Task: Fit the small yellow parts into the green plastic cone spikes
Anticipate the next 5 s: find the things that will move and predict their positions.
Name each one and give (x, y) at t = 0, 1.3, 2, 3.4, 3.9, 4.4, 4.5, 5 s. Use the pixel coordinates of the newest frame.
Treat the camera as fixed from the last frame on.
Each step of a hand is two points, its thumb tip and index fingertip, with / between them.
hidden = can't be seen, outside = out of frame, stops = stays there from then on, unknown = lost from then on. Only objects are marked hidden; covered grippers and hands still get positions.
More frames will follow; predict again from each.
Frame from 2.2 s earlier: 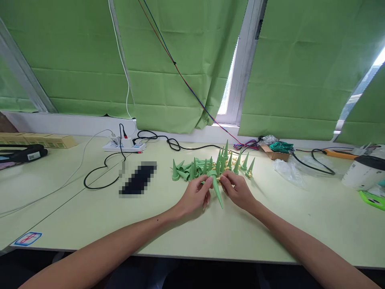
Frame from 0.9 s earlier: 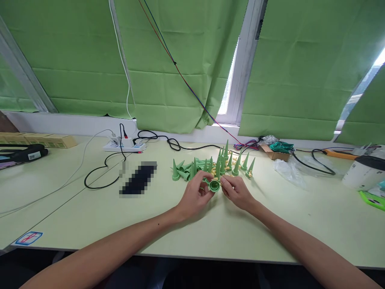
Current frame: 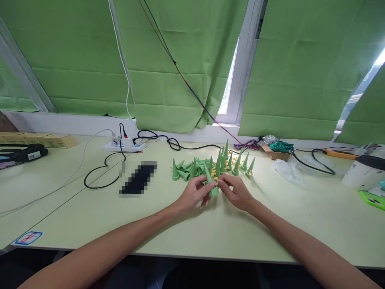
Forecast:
small yellow plastic part: (217, 183) (217, 180) (218, 179) hidden hidden hidden hidden (225, 179)
left hand: (216, 182)/(213, 188) (217, 187)/(215, 184) (214, 178)/(210, 190) (218, 189)/(215, 184) (219, 189)/(217, 184) (219, 190)/(217, 185) (218, 190)/(217, 185) (216, 183)/(213, 184)

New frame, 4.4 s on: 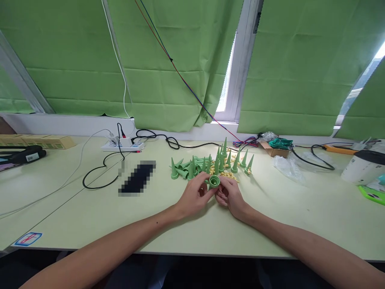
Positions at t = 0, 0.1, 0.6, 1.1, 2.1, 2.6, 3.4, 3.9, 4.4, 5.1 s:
small yellow plastic part: hidden hidden (223, 177) (218, 181) (216, 182) (217, 180) (218, 176) (215, 179) (218, 182) (218, 177)
left hand: (217, 188)/(215, 183) (216, 188)/(215, 183) (214, 181)/(211, 182) (213, 177)/(210, 189) (216, 186)/(212, 187) (215, 189)/(214, 190) (210, 176)/(209, 187) (214, 179)/(206, 188) (217, 185)/(211, 180) (210, 175)/(208, 187)

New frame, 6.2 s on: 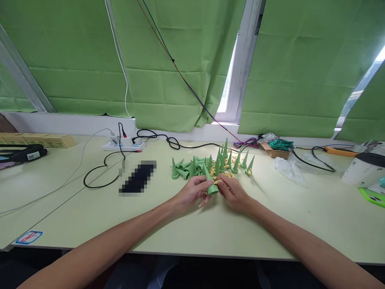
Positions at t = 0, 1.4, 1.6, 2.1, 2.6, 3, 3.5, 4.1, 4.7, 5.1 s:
left hand: (214, 181)/(213, 189) (218, 187)/(215, 185) (217, 184)/(212, 176) (213, 176)/(209, 188) (214, 177)/(210, 191) (216, 182)/(209, 188) (218, 188)/(211, 183) (216, 184)/(209, 181) (211, 173)/(212, 190) (213, 179)/(210, 190)
right hand: (217, 181)/(222, 190) (217, 176)/(226, 192) (220, 173)/(225, 188) (219, 175)/(225, 187) (218, 176)/(224, 188) (218, 176)/(223, 188) (219, 175)/(225, 192) (220, 174)/(225, 190) (219, 179)/(224, 190) (218, 181)/(223, 190)

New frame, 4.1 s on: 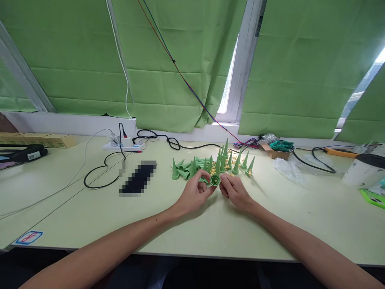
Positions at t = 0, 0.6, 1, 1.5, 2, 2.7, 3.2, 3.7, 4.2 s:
left hand: (217, 185)/(209, 182) (211, 174)/(212, 191) (213, 179)/(210, 191) (214, 182)/(210, 191) (216, 184)/(216, 187) (217, 187)/(215, 187) (215, 190)/(216, 191) (213, 190)/(218, 188) (215, 190)/(213, 194)
right hand: (221, 175)/(225, 191) (220, 180)/(224, 191) (219, 182)/(223, 191) (218, 183)/(221, 191) (218, 181)/(221, 190) (217, 180)/(225, 190) stops

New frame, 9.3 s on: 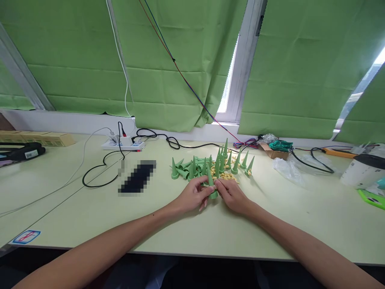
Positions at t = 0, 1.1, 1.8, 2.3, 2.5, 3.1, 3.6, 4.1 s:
left hand: (217, 186)/(209, 192) (217, 184)/(211, 190) (213, 177)/(212, 190) stops
right hand: (215, 181)/(223, 193) (216, 180)/(223, 191) (211, 190)/(221, 196) (209, 194)/(219, 200) (210, 195)/(217, 201) (209, 197)/(216, 201) (207, 196)/(218, 202) (209, 197)/(220, 203)

